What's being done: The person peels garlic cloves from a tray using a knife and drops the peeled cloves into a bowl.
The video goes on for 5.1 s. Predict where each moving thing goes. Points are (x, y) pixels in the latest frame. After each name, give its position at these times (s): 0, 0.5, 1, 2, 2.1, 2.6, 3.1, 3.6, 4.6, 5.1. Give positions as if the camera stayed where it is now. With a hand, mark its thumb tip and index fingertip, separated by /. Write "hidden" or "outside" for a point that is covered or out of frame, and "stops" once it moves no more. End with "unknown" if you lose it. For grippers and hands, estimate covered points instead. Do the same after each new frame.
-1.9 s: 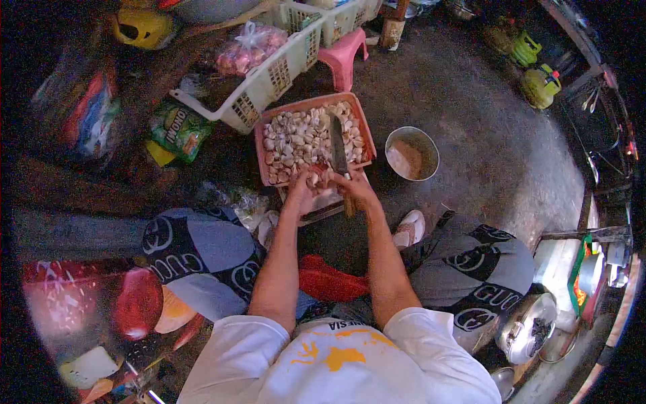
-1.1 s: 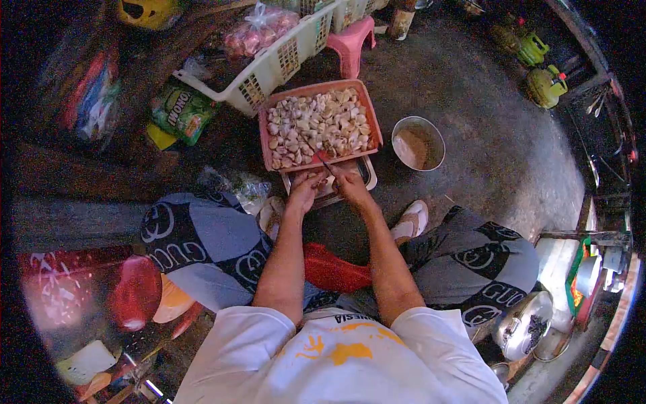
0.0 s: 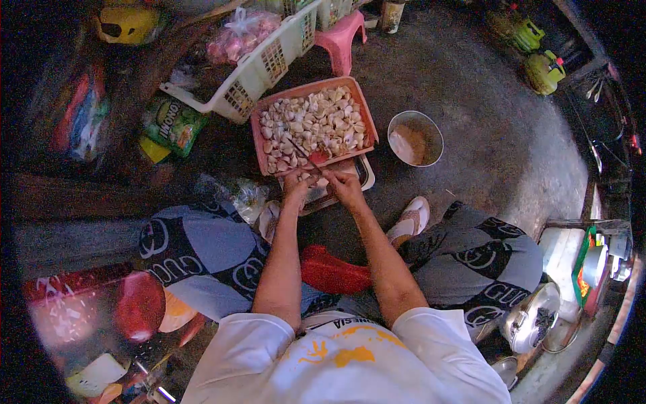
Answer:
kitchen knife with wooden handle: (318, 168) (324, 163) (333, 162) (321, 163) (324, 162) (336, 158) (344, 160) (352, 150) (322, 152) (321, 147)
garlic clove: (307, 177) (318, 174) (315, 168) (312, 167) (313, 165) (317, 167) (401, 132) (414, 140) stops
garlic clove: hidden hidden hidden hidden hidden hidden hidden (321, 148) (311, 158) (312, 157)
left hand: (317, 173)/(314, 170) (318, 171)/(317, 160) (316, 168)/(315, 164) (305, 166)/(306, 161) (308, 167)/(310, 162) (313, 168)/(313, 164) (392, 136)/(395, 128) (322, 147)/(318, 143) (316, 155)/(312, 151) (319, 154)/(314, 151)
right hand: (327, 173)/(327, 183) (331, 165)/(329, 170) (339, 164)/(337, 169) (331, 166)/(325, 173) (333, 165)/(327, 171) (345, 163)/(339, 165) (354, 178)/(352, 178) (351, 162)/(357, 154) (328, 159)/(324, 166) (330, 154)/(326, 161)

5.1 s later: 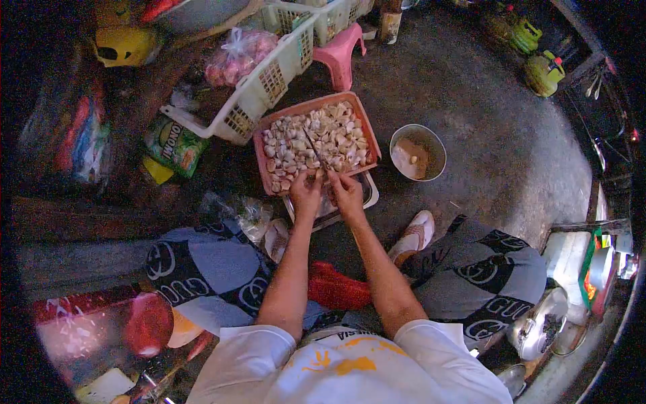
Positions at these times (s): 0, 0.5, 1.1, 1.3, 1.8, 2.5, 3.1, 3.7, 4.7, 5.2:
kitchen knife with wooden handle: (323, 167) (331, 170) (341, 175) (338, 177) (326, 181) stops
left hand: (321, 174)/(316, 171) (325, 182)/(319, 164) (312, 183)/(310, 175) (307, 178)/(307, 172) (312, 181)/(310, 177) (314, 181)/(311, 176) (311, 181)/(313, 177) (311, 175)/(309, 177) stops
right hand: (332, 174)/(328, 181) (338, 173)/(336, 179) (347, 182)/(345, 189) (342, 185)/(346, 186) (330, 186)/(332, 176) (329, 185)/(326, 183) (332, 184)/(328, 187) (332, 183)/(328, 189) (330, 180)/(324, 183) (330, 179)/(327, 177)

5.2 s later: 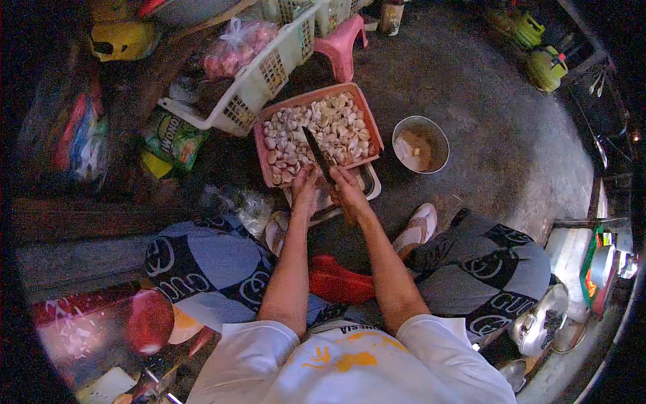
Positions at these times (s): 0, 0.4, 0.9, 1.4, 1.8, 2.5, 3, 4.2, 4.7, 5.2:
kitchen knife with wooden handle: (326, 172) (328, 173) (331, 171) (326, 169) (324, 171) (327, 166) (332, 163) (330, 166) (333, 165) (343, 168)
right hand: (332, 171)/(329, 169) (336, 170)/(331, 176) (339, 170)/(336, 178) (334, 171)/(328, 178) (332, 174)/(327, 178) (335, 171)/(332, 178) (342, 167)/(336, 170) (340, 171)/(335, 185) (342, 171)/(339, 174) (351, 169)/(343, 173)

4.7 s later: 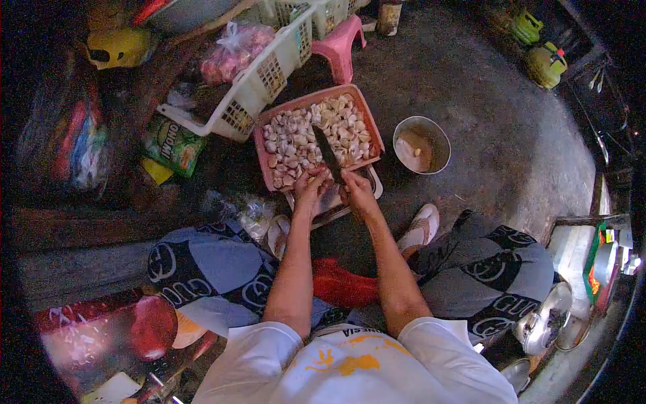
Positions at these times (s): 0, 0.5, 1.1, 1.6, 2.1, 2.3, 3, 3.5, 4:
kitchen knife with wooden handle: (334, 168) (344, 171) (363, 176) (362, 183) (357, 180) (358, 179) (347, 155) (333, 168) (327, 168)
garlic clove: (323, 176) (328, 176) (407, 149) (402, 151) stops
garlic clove: hidden hidden hidden hidden hidden hidden (327, 167) (320, 173) (315, 173)
left hand: (326, 173)/(323, 170) (326, 174)/(325, 169) (406, 142)/(409, 142) (301, 165)/(294, 162) (307, 173)/(303, 170) (303, 172)/(300, 166) (327, 161)/(326, 161) (319, 166)/(321, 161) (318, 166)/(317, 165)
right hand: (343, 174)/(340, 176) (352, 172)/(344, 176) (362, 197)/(358, 196) (354, 191)/(358, 188) (351, 191)/(356, 187) (353, 188)/(359, 185) (343, 170)/(343, 167) (337, 174)/(334, 166) (332, 175)/(331, 165)

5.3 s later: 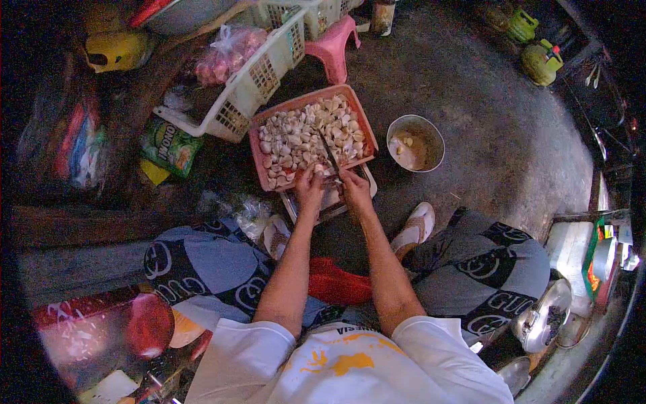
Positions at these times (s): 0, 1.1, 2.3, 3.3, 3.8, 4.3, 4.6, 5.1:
kitchen knife with wooden handle: (335, 167) (327, 173) (326, 172) (359, 181) (355, 186) (359, 195) (376, 208) (378, 203)
garlic clove: (319, 169) (315, 179) (315, 179) (349, 152) hidden hidden hidden hidden
left hand: (321, 172)/(318, 164) (315, 175)/(315, 170) (314, 171)/(314, 170) (347, 151)/(346, 147) (298, 154)/(296, 149) (292, 174)/(289, 167) (293, 175)/(291, 165) (302, 181)/(300, 173)
right hand: (343, 171)/(338, 173) (333, 176)/(329, 181) (334, 177)/(330, 182) (361, 181)/(355, 187) (359, 184)/(354, 191) (359, 192)/(364, 188) (374, 208)/(385, 204) (392, 161)/(395, 159)

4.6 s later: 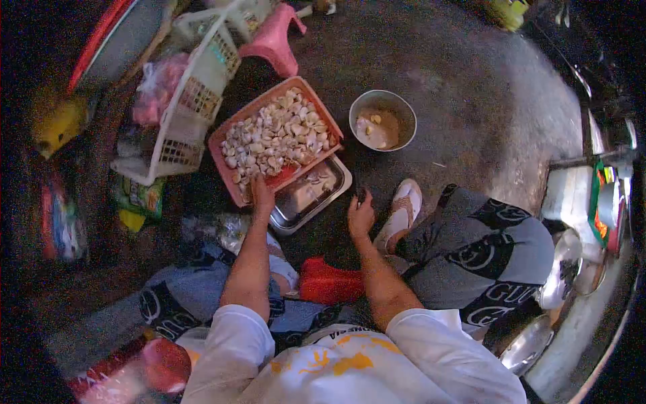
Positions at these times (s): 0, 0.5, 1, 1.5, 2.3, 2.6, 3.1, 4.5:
kitchen knife with wooden handle: (360, 194) (362, 189) (363, 184) (363, 184) (363, 184) (363, 184) (372, 185) (303, 178)
garlic clove: hidden hidden hidden hidden (376, 101) (394, 123) stops
garlic clove: hidden hidden hidden hidden hidden hidden (284, 184) (288, 196)
left hand: (266, 184)/(261, 175) (275, 189)/(271, 182) (248, 194)/(245, 183) (251, 191)/(248, 179) (283, 185)/(278, 182) (283, 184)/(276, 182) (283, 181)/(281, 178) (289, 192)/(289, 191)
right hand: (354, 200)/(366, 193) (364, 146)/(366, 143) (342, 135)/(343, 131) (326, 112)/(322, 107) (374, 97)/(379, 94) (373, 171)/(382, 166) (360, 193)/(369, 187) (302, 190)/(303, 198)

